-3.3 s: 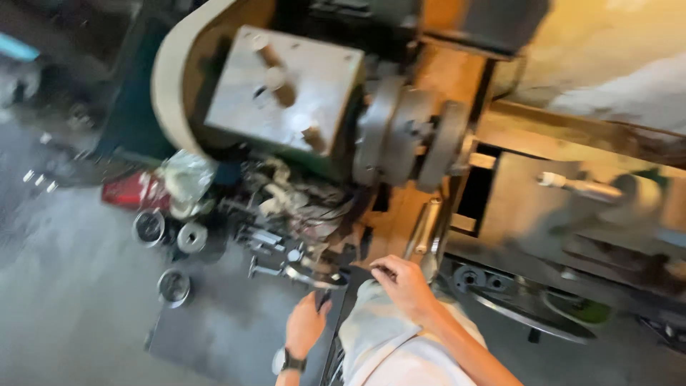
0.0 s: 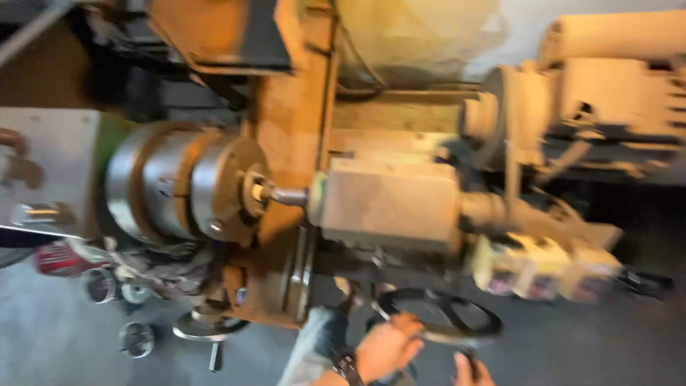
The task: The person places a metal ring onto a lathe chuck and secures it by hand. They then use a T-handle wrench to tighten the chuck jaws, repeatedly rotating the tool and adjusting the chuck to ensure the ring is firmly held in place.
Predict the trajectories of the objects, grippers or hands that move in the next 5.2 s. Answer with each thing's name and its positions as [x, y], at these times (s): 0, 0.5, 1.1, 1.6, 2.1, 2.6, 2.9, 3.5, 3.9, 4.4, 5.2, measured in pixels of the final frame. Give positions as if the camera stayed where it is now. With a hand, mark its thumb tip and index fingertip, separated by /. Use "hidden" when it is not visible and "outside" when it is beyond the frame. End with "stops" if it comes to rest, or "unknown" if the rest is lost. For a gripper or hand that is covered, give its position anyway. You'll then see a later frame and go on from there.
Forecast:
metal rod: [299, 263] [299, 263] [271, 291] [322, 286] [346, 196] [283, 90] [282, 94] [360, 94] [358, 96] [358, 102] [261, 281]
lathe chuck with metal ring: [184, 184] [184, 184] [245, 168] [187, 189] [239, 171] [229, 186] [213, 190] [197, 187] [157, 204] [176, 199] [140, 205]
large handwheel: [439, 316] [455, 322] stops
small handwheel with crank: [212, 325] [212, 325] [212, 325] [212, 325] [212, 325] [212, 325] [212, 325] [212, 325] [212, 325] [212, 325] [249, 307]
left hand: [420, 349]/[420, 332] [227, 250]/[226, 240] [202, 123]/[187, 124] [165, 226]/[129, 210] [208, 115]/[205, 112] [201, 133]/[187, 135] [186, 140]/[173, 131] [187, 155]/[171, 144] [169, 199]/[120, 179] [200, 243]/[172, 224] [228, 299]/[215, 298]
right hand: [454, 360]/[457, 359] [321, 299]/[316, 288] [292, 290]/[286, 279] [319, 287]/[318, 280] [338, 187]/[335, 190] [267, 81]/[287, 98] [266, 95]/[285, 112] [346, 93]/[354, 99] [343, 94]/[348, 95] [346, 97]/[353, 102] [251, 268]/[265, 259]

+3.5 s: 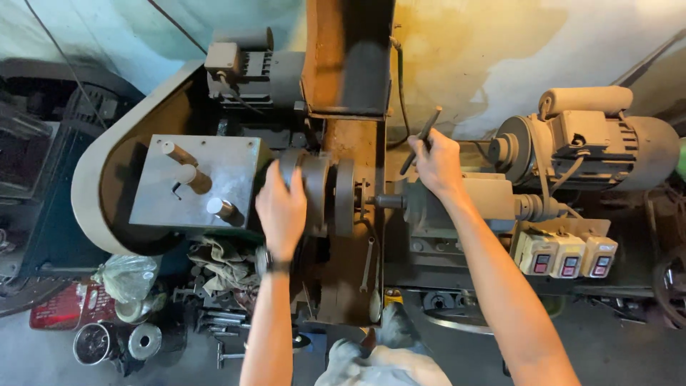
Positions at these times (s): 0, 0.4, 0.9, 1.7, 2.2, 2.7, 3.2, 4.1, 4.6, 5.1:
metal rod: [421, 140] [421, 141] [420, 145] [417, 226] [444, 156] [434, 155] [433, 159] [391, 253] [447, 169] [438, 167]
lathe chuck with metal ring: [313, 195] [314, 196] [310, 199] [294, 199] [310, 198] [314, 194] stops
left hand: [300, 175]/[284, 169] [294, 203]/[268, 185] [294, 245]/[274, 230] [252, 334]/[233, 338] [301, 214]/[285, 196] [298, 189]/[280, 178] [304, 158]/[282, 142] [255, 335]/[230, 346] [259, 330]/[233, 335] [307, 154]/[288, 158]
right hand: [412, 140]/[416, 144] [412, 140]/[412, 141] [412, 142]/[414, 146] [402, 221]/[399, 224] [440, 148]/[436, 152] [428, 150]/[424, 155] [429, 152]/[424, 159] [390, 250]/[382, 247] [449, 167]/[442, 171] [434, 161]/[429, 168]

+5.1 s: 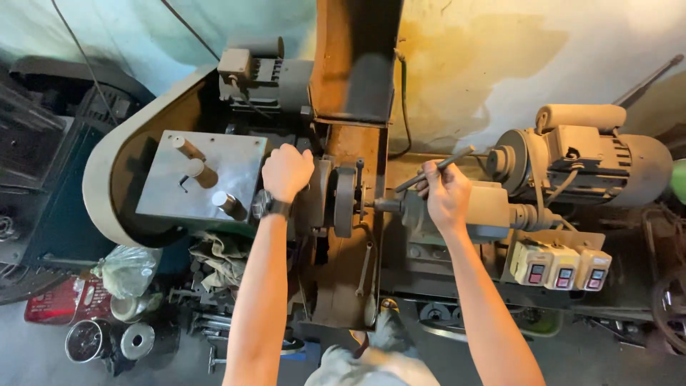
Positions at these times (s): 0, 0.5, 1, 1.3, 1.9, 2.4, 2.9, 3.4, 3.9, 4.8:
metal rod: [434, 169] [430, 170] [432, 173] [441, 173] [372, 265] [441, 161] [438, 164] [440, 167] [445, 166] [325, 324]
lathe chuck with metal ring: [317, 197] [314, 196] [314, 196] [316, 192] [316, 192] [316, 192] [317, 195] [316, 194] [318, 188] [298, 199]
small handwheel with crank: [278, 346] [278, 346] [278, 346] [278, 346] [258, 346] [261, 336] [272, 342] [272, 342] [272, 342] [259, 354]
left hand: [309, 153]/[291, 156] [301, 247]/[278, 229] [301, 187]/[283, 175] [288, 285]/[280, 271] [243, 337]/[230, 344] [255, 313]/[233, 321] [310, 150]/[292, 153] [301, 247]/[280, 230] [305, 184]/[289, 174] [243, 343]/[222, 348]
right hand: [430, 162]/[426, 170] [425, 165]/[422, 169] [426, 168]/[423, 171] [439, 166]/[434, 170] [363, 263]/[360, 263] [442, 152]/[438, 158] [435, 156]/[430, 163] [436, 161]/[432, 166] [440, 160]/[436, 165] [322, 322]/[317, 323]

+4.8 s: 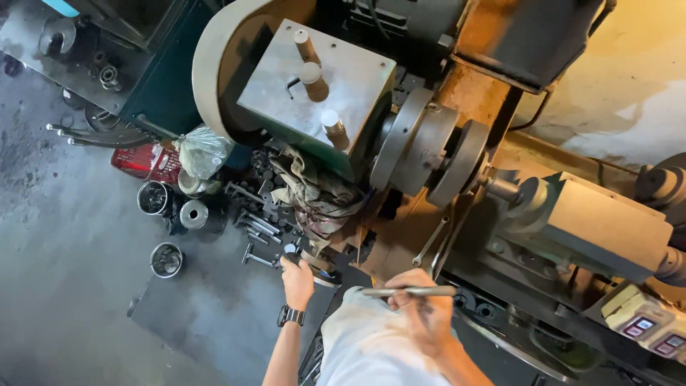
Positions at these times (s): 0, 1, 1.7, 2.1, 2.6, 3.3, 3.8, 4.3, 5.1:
metal rod: [407, 292] [626, 177] [631, 184] [632, 190] [452, 283] [609, 251] [630, 182] [626, 184] [625, 190]
lathe chuck with metal ring: [427, 150] [438, 146] [446, 153] [445, 152] [440, 149] [440, 149] [440, 149] [435, 155] [434, 152]
small handwheel with crank: [314, 274] [364, 302] [364, 302] [364, 302] [319, 268] [325, 272] [349, 287] stops
left hand: [302, 259]/[283, 254] [453, 94]/[428, 94] [452, 108]/[438, 83] [404, 191]/[392, 165] [303, 251]/[284, 252] [330, 234]/[315, 225] [454, 98]/[429, 91] [403, 198]/[380, 169] [363, 234]/[358, 218]
right hand: [405, 288]/[398, 285] [623, 168]/[609, 171] [636, 175]/[615, 175] [636, 182]/[621, 180] [456, 278]/[444, 275] [613, 244]/[595, 239] [630, 172]/[615, 173] [629, 175]/[609, 177] [630, 184]/[615, 186]

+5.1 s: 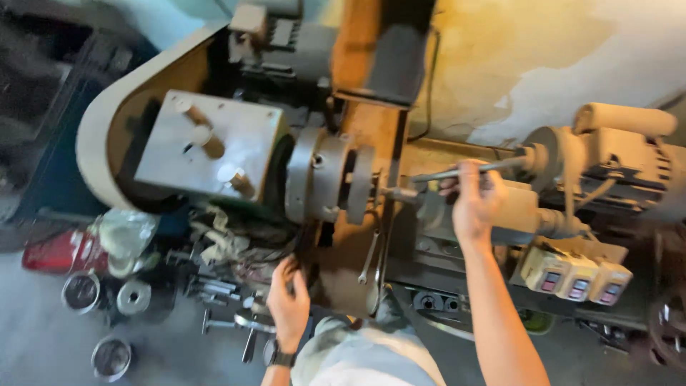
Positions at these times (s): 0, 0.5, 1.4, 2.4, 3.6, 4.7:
metal rod: [468, 169] [336, 293] [465, 165] [473, 159] [408, 245] [468, 169]
small handwheel with crank: [260, 324] [259, 325] [282, 327] [282, 327] [266, 319] [267, 330]
left hand: [290, 270]/[281, 256] [244, 310]/[227, 317] [330, 134]/[309, 131] [321, 152]/[302, 134] [239, 307]/[234, 316] [308, 225]/[289, 209]
right hand: [469, 165]/[462, 168] [334, 291]/[327, 294] [464, 156]/[456, 163] [472, 152]/[462, 158] [407, 238]/[396, 241] [467, 159]/[456, 166]

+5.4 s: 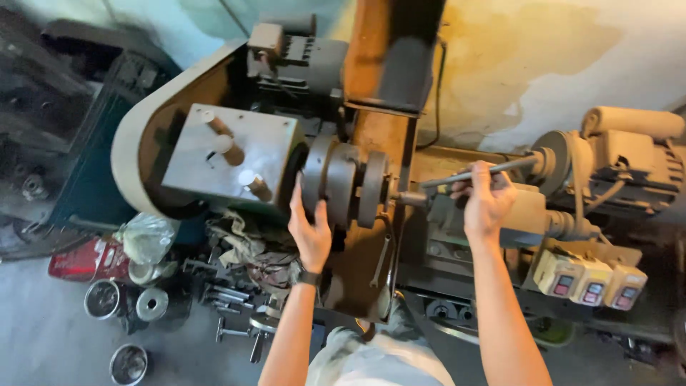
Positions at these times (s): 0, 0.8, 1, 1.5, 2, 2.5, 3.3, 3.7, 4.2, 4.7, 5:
metal rod: [478, 172] [329, 313] [332, 315] [478, 171] [467, 167] [467, 171] [400, 264] [347, 295] [476, 173] [462, 175] [465, 175]
left hand: [323, 200]/[306, 180] [239, 317]/[238, 321] [239, 314]/[242, 318] [302, 220]/[294, 205] [323, 170]/[307, 159] [315, 179]/[297, 159] [240, 316]/[226, 315] [241, 315]/[240, 320] [286, 256]/[273, 242] [326, 156]/[309, 154] [316, 239]/[297, 220]
right hand: [481, 164]/[471, 169] [323, 315]/[318, 320] [328, 315]/[323, 320] [477, 170]/[469, 173] [464, 159]/[458, 165] [466, 161]/[458, 167] [403, 254]/[395, 257] [345, 294]/[339, 299] [476, 175]/[468, 177] [462, 166]/[455, 171] [463, 166]/[454, 171]

